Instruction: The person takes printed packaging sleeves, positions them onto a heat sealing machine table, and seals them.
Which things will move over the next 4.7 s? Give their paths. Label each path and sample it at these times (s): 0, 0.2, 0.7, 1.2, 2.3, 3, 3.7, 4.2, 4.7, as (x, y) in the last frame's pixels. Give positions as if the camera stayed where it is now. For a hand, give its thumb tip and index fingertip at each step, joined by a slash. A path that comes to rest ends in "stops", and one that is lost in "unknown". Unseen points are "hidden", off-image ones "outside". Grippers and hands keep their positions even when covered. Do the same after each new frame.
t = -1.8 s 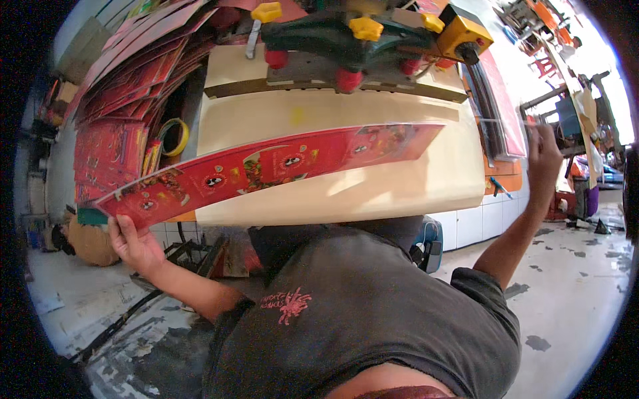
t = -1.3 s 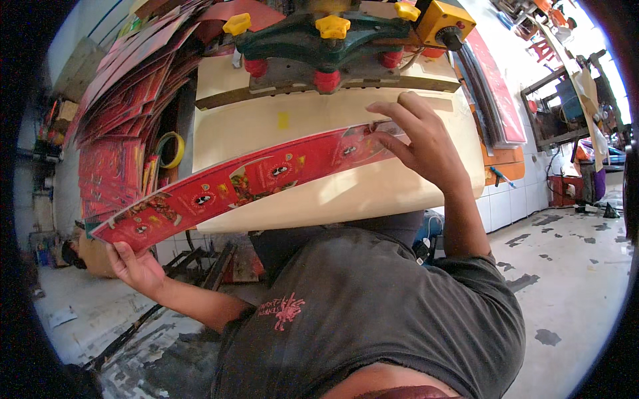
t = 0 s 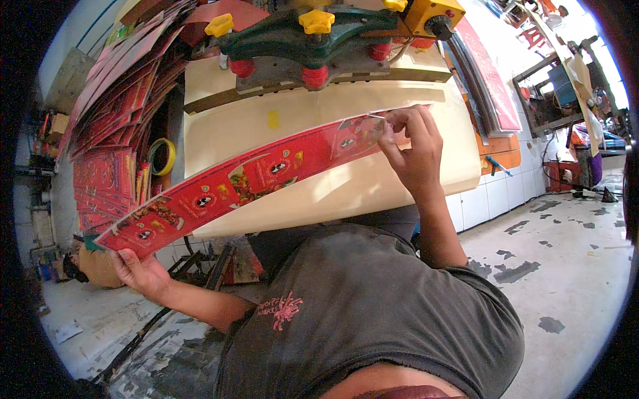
long red printed packaging sleeve: (254, 176) (254, 174) (254, 175) (248, 183) (235, 188) (238, 182) (284, 162) (330, 157) (328, 155)
left hand: (122, 252)/(112, 237) (122, 250)/(113, 235) (124, 252)/(114, 237) (118, 259)/(109, 242) (110, 259)/(106, 248) (111, 249)/(112, 238) (142, 216)/(145, 208) (173, 195)/(188, 169) outside
right hand: (384, 127)/(393, 122) (387, 132)/(393, 127) (404, 122)/(400, 116) (461, 114)/(459, 116) (485, 129)/(482, 128) (430, 174)/(437, 148) (419, 140)/(426, 143) (460, 131)/(458, 138) (460, 129)/(457, 138)

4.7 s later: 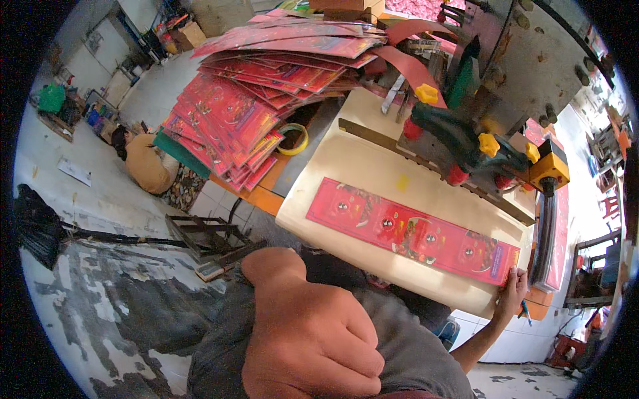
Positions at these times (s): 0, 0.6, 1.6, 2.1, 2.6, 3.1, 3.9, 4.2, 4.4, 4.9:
long red printed packaging sleeve: (409, 231) (408, 235) (388, 214) (344, 162) (259, 27) (284, 46) (286, 42) (296, 37) (290, 37) (282, 37)
left hand: outside outside/(492, 387) (375, 293)/(385, 255) (321, 185)/(315, 161) (232, 36)/(229, 29) (299, 50)/(292, 42) (286, 37)/(279, 37) (282, 32)/(275, 34) (266, 35)/(264, 34) (246, 40)/(241, 39)
right hand: (515, 268)/(509, 274) (514, 272)/(508, 277) (521, 277)/(526, 263) (448, 263)/(449, 251) (450, 246)/(449, 249) (452, 249)/(451, 252) (448, 250)/(444, 251) (447, 250)/(444, 251) (465, 255)/(462, 255) (556, 280)/(558, 280)

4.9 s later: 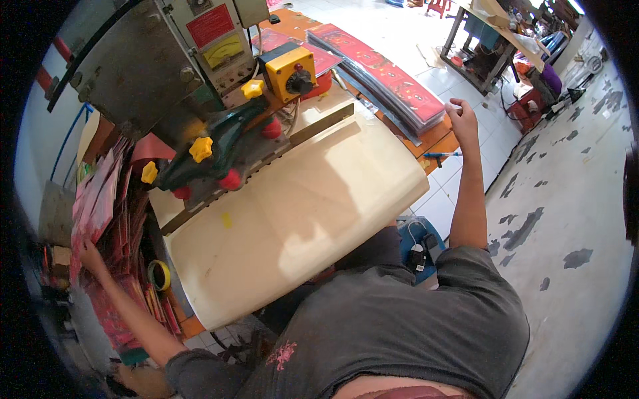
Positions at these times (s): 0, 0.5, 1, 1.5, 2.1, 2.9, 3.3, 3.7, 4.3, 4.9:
long red printed packaging sleeve: (385, 70) (385, 70) (389, 68) (384, 63) (387, 59) (440, 84) (347, 190) (300, 208) (287, 213) (272, 213)
left hand: (84, 232)/(82, 232) (123, 298)/(121, 286) (181, 280)/(187, 271) (226, 264)/(232, 261) (234, 260)/(236, 256) (259, 255)/(261, 241) (186, 290)/(217, 245) (188, 281)/(195, 285) (184, 285)/(191, 290) (188, 287)/(193, 287)
right hand: (447, 106)/(450, 104) (456, 105)/(459, 105) (457, 102)/(461, 104) (456, 91)/(451, 91) (447, 97)/(444, 90) (514, 179)/(511, 172) (486, 163)/(476, 151) (423, 142)/(412, 141) (403, 138)/(396, 144) (416, 137)/(408, 141)

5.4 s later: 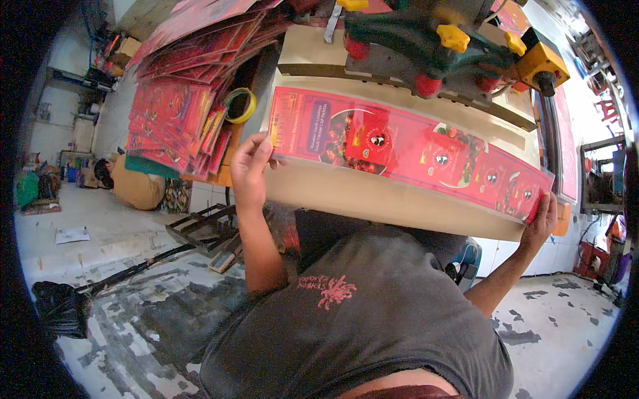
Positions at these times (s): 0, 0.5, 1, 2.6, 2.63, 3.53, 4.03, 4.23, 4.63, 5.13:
long red printed packaging sleeve: (429, 153) (422, 161) (422, 162) (418, 132) (419, 131) (418, 121) stops
left hand: (265, 141)/(270, 138) (273, 103)/(286, 97) (273, 101)/(284, 96) (288, 106)/(287, 98) (288, 106)/(287, 97) (289, 99)/(287, 90) (291, 97)/(290, 89) (294, 95)/(292, 90) (278, 96)/(276, 89) (283, 96)/(281, 88)
right hand: (547, 195)/(539, 190) (544, 192)/(536, 187) (545, 191)/(537, 188) (515, 158)/(515, 151) (515, 158)/(516, 150) (522, 153)/(524, 145) (520, 148)/(523, 140) (523, 151)/(524, 142) (516, 146)/(517, 140) (516, 147)/(517, 141)

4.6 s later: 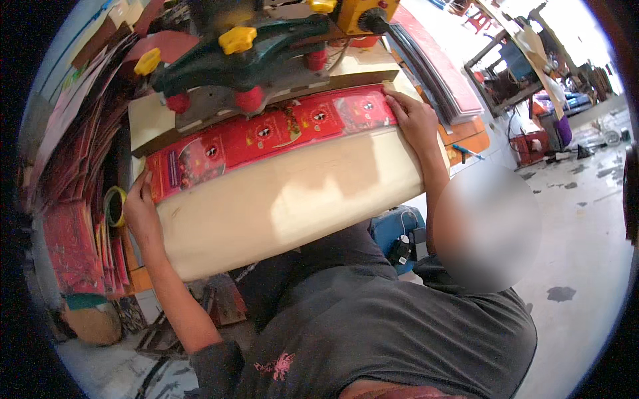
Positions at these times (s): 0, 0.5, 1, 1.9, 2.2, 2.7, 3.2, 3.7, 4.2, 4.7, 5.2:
left hand: (148, 175)/(146, 170) (153, 173)/(150, 167) (157, 178)/(155, 175) (156, 190)/(154, 185) (156, 190)/(155, 185) (156, 191)/(154, 184) (156, 190)/(154, 185) (155, 192)/(153, 185) (158, 185)/(155, 177) stops
right hand: (390, 99)/(391, 93) (391, 99)/(390, 94) (401, 105)/(397, 99) (401, 111)/(396, 104) stops

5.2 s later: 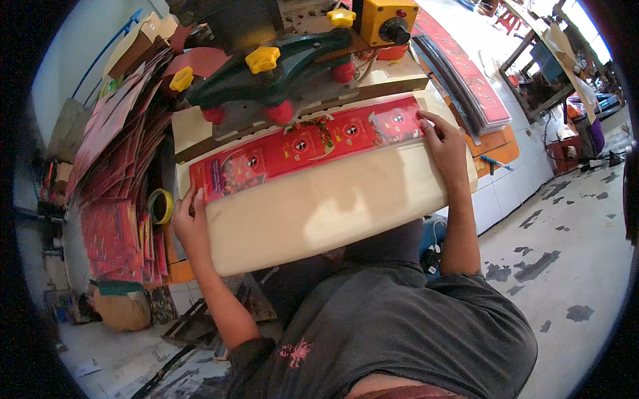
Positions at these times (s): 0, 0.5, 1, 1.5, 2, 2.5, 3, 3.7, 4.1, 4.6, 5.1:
long red printed packaging sleeve: (304, 146) (310, 151) (330, 187) (333, 263) (328, 284) (332, 311) (347, 292) (344, 283) (367, 263) (383, 237) (385, 239)
left hand: (199, 192)/(192, 184) (197, 195)/(194, 192) (234, 259)/(231, 269) (317, 266)/(277, 222) (308, 270)/(289, 267) (321, 330)/(303, 319) (350, 314)/(330, 305) (267, 325)/(265, 321) (118, 331)/(122, 328) (148, 304)/(140, 301) (298, 302)/(272, 252)
right hand: (424, 123)/(422, 115) (435, 123)/(431, 110) (456, 129)/(456, 114) (421, 224)/(426, 185) (373, 283)/(351, 249) (363, 304)/(337, 303) (381, 275)/(349, 274) (414, 250)/(393, 247) (508, 216)/(499, 212) (515, 206)/(510, 198) (466, 211)/(463, 194)

